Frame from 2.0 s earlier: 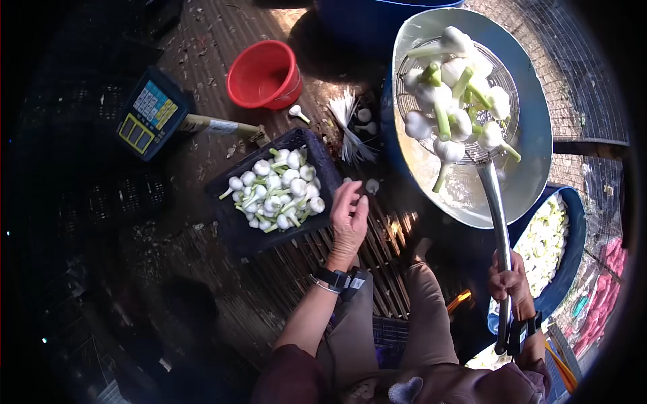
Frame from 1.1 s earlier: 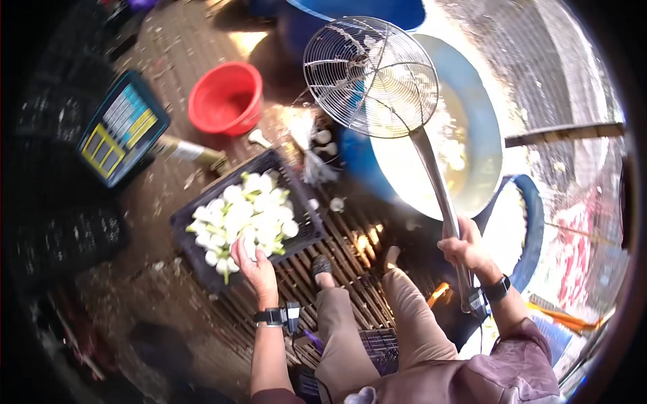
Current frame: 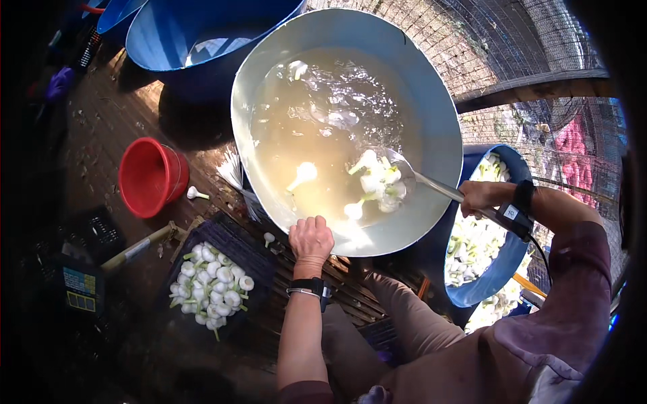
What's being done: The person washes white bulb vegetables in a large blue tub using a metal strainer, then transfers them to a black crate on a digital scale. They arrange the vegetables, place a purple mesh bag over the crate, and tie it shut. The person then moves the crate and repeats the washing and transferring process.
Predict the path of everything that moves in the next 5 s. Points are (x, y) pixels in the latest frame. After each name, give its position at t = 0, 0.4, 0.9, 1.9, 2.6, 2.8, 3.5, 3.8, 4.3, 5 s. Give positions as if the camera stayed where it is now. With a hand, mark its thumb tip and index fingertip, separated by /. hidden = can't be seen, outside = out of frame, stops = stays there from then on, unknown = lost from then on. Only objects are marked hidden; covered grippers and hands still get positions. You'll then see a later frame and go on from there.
metal wire strainer: (410, 174) (325, 188) (347, 112) (292, 237) (349, 191) (395, 197) (474, 242) (511, 209) (492, 143) (450, 231)
scoop of garlic bulbs: (379, 182) (288, 162) (319, 71) (210, 242) (205, 291) hidden hidden hidden hidden hidden
left hand: (322, 228)/(320, 228) (319, 234)/(316, 234) (326, 233)/(324, 232) (263, 351)/(257, 344) (251, 352)/(245, 347) (245, 358)/(240, 352) (272, 344)/(273, 335) (321, 343)/(325, 333) (319, 363)/(313, 351) (457, 343)/(469, 335)
right hand: (463, 214)/(468, 214) (374, 227)/(372, 228) (375, 164)/(376, 164) (347, 347)/(342, 332) (368, 316)/(369, 308) (403, 298)/(401, 295) (462, 338)/(464, 332) (492, 299)/(494, 297) (498, 234)/(505, 224) (475, 308)/(474, 300)

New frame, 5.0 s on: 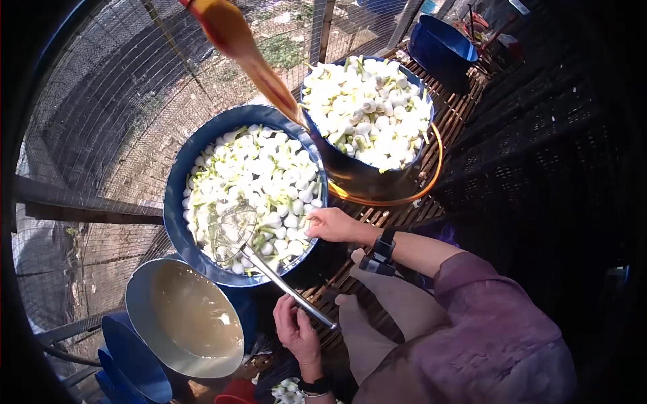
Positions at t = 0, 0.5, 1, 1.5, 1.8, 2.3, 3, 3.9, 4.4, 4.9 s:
handful of garlic bulbs: hidden (380, 159) (374, 153) (373, 149) (372, 146) (374, 145) (392, 115) outside outside outside
left hand: (300, 312)/(293, 298) (374, 179)/(358, 162) (370, 146)/(347, 131) (368, 138)/(355, 134) (364, 136)/(358, 133) (369, 130)/(363, 129) (392, 109)/(380, 106) outside outside outside
right hand: (308, 235)/(310, 221) (392, 151)/(396, 148) (379, 140)/(385, 136) (381, 136)/(382, 134) (377, 132)/(379, 130) (378, 134)/(379, 133) (399, 112)/(388, 105) outside outside/(287, 403) outside

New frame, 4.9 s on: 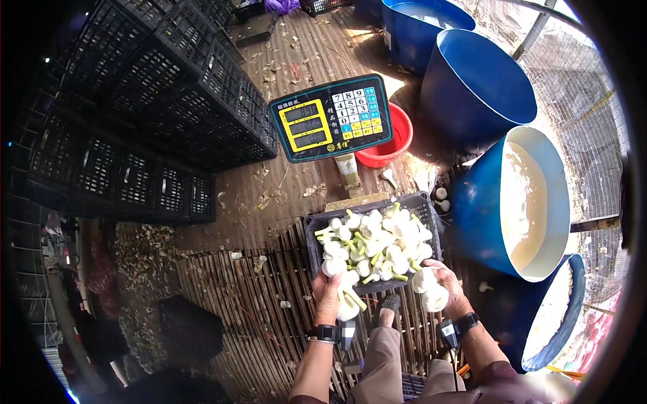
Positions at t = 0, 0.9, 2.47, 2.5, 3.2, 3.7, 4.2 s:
handful of garlic bulbs: (384, 271) (390, 269) (379, 248) (379, 248) hidden hidden hidden
left hand: (339, 275)/(335, 263) (342, 266)/(328, 248) (351, 322)/(345, 308) (352, 322)/(345, 309) (398, 268)/(393, 247) (389, 272)/(384, 248) (373, 249)/(372, 233)
right hand: (434, 273)/(426, 263) (439, 278)/(433, 267) (442, 265)/(441, 257) (442, 265)/(441, 256) (406, 238)/(411, 216) (421, 245)/(424, 231) (443, 271)/(445, 267)

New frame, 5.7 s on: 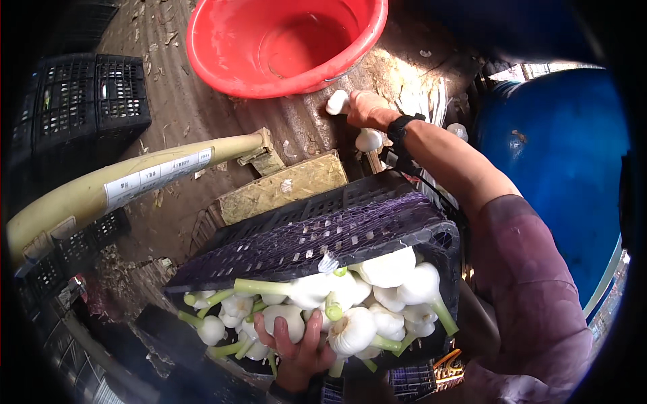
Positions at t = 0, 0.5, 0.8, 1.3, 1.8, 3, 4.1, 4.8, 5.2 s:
garlic bulb with stem: (339, 102) (388, 119) (198, 360) hidden hidden hidden hidden hidden hidden
garlic bulb with stem: (369, 140) (494, 247) hidden hidden hidden hidden hidden hidden hidden
large garlic bulb: hidden hidden hidden hidden hidden (505, 364) (507, 361) (477, 391) outside
left hand: (330, 341)/(314, 316) (335, 324)/(323, 302) (297, 399)/(282, 392) outside outside outside/(424, 398) outside/(442, 402) outside/(453, 403) outside
right hand: (353, 112)/(352, 108) (460, 151)/(459, 141) (241, 363)/(253, 349) outside outside (479, 389)/(489, 389) (503, 375)/(505, 369) outside/(492, 395) outside

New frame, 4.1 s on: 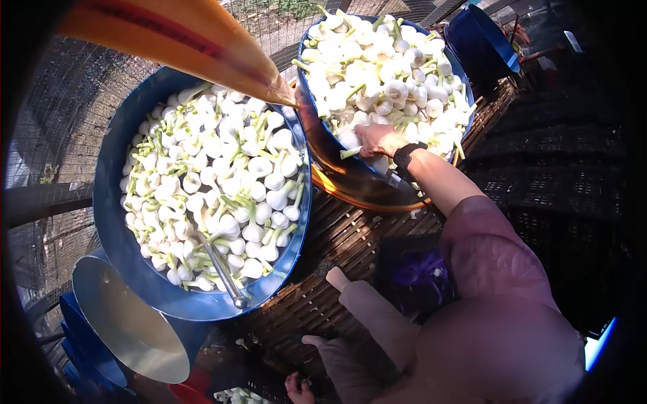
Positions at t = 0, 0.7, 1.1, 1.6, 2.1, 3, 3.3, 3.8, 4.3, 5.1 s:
large garlic bulb: (350, 139) (286, 350) outside (265, 399) hidden hidden hidden hidden hidden hidden
small garlic bulb with green stem: hidden (292, 349) outside (275, 397) (271, 400) outside outside (246, 390) stops
left hand: (305, 380)/(298, 374) (298, 392)/(285, 379) outside (267, 403)/(259, 402) outside outside outside outside outside outside
right hand: (367, 152)/(363, 137) (297, 363)/(273, 355) outside outside/(268, 395) outside/(265, 399) outside outside (253, 393)/(252, 386) (255, 377)/(247, 375) (252, 396)/(247, 392)

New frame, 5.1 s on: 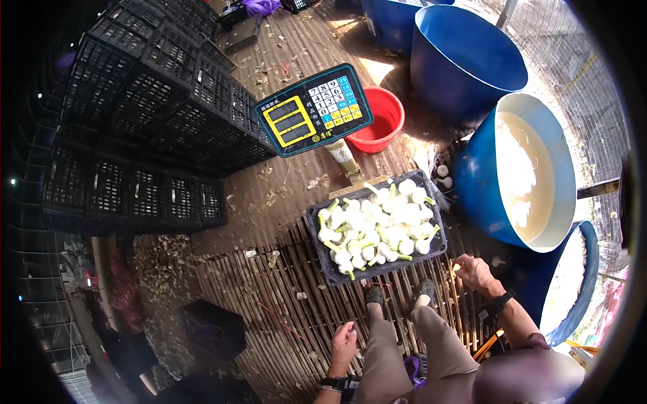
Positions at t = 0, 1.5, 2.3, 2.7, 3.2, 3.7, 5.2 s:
white garlic bulb: hidden (509, 383) (470, 284) (410, 276) (365, 305) (373, 232) hidden
left hand: (355, 331)/(352, 323) (469, 335)/(466, 328) (398, 340)/(399, 331) (344, 330)/(343, 321) (358, 300)/(359, 290) (379, 250)/(383, 232) (328, 306)/(324, 295)
right hand: (458, 272)/(459, 264) (510, 379)/(509, 379) (479, 299)/(478, 298) (424, 290)/(424, 290) (380, 321)/(379, 316) (428, 310)/(427, 309) (425, 230)/(427, 228)

